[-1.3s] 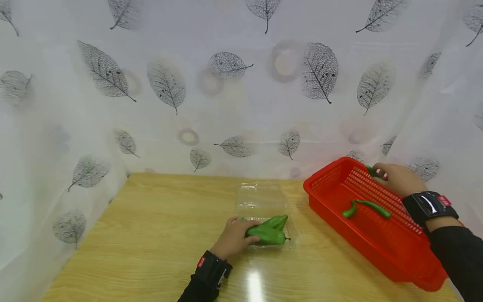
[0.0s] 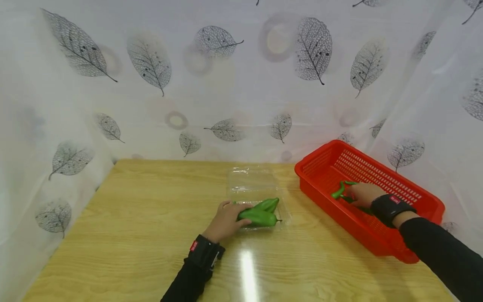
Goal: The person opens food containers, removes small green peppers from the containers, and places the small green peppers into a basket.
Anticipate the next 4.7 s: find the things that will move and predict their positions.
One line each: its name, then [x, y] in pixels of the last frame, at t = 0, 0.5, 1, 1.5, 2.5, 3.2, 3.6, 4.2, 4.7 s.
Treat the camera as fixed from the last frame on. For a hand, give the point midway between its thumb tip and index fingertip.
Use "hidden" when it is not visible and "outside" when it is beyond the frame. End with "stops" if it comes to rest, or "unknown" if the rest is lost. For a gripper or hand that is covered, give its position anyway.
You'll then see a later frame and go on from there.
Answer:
right hand: [349, 204] [344, 209] [340, 209] [338, 208] [337, 179] [268, 198] [257, 208] [252, 218] [251, 218]

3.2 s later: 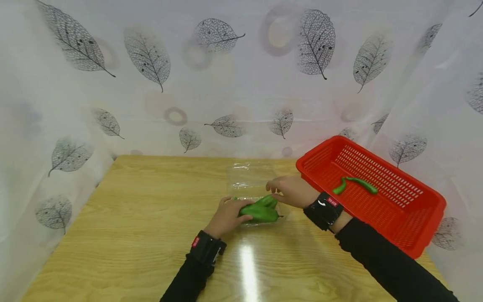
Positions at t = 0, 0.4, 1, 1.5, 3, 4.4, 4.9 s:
right hand: [269, 194] [258, 205] [253, 215] [253, 215] [252, 215] [251, 212] [252, 210]

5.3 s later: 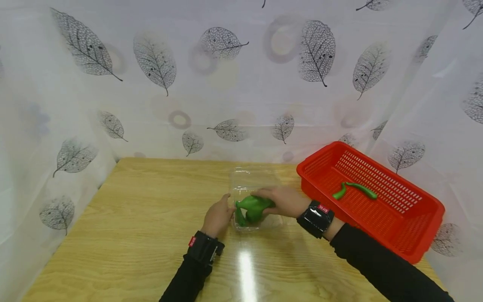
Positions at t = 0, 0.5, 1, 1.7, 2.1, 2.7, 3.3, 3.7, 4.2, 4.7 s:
large green pepper: [257, 203] [276, 175] [313, 166] [359, 177] [364, 186] [364, 201] [355, 205] stops
right hand: [256, 205] [276, 177] [314, 169] [360, 182] [365, 190] [364, 204] [351, 208] stops

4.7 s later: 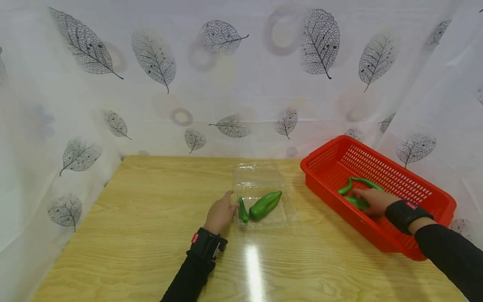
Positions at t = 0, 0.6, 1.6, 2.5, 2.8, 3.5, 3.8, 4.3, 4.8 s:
large green pepper: [359, 203] [362, 204] [370, 208] stops
right hand: [355, 205] [360, 208] [360, 181] [279, 190] [267, 200] [260, 208] stops

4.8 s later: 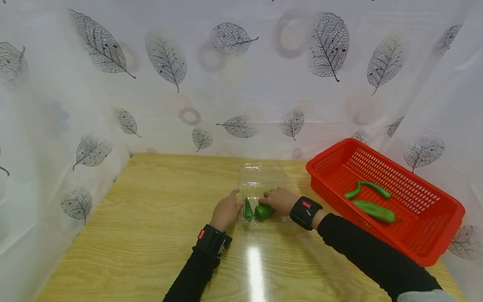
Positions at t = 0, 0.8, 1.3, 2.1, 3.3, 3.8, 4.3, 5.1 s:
large green pepper: [266, 210] [270, 207] [278, 190] [342, 159] [387, 187] [386, 191] [384, 193] [384, 197]
right hand: [265, 208] [269, 209] [279, 191] [341, 162] [387, 189] [387, 195] [385, 197] [386, 201]

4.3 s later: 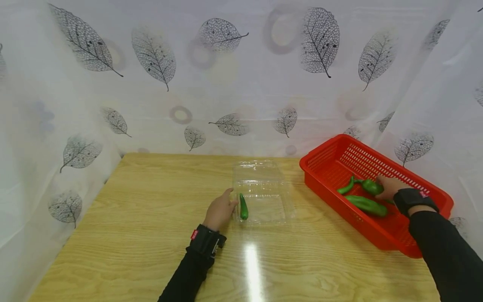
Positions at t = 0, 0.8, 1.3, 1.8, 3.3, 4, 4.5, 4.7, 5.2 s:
large green pepper: [375, 188] [376, 192] [376, 194] [385, 197] stops

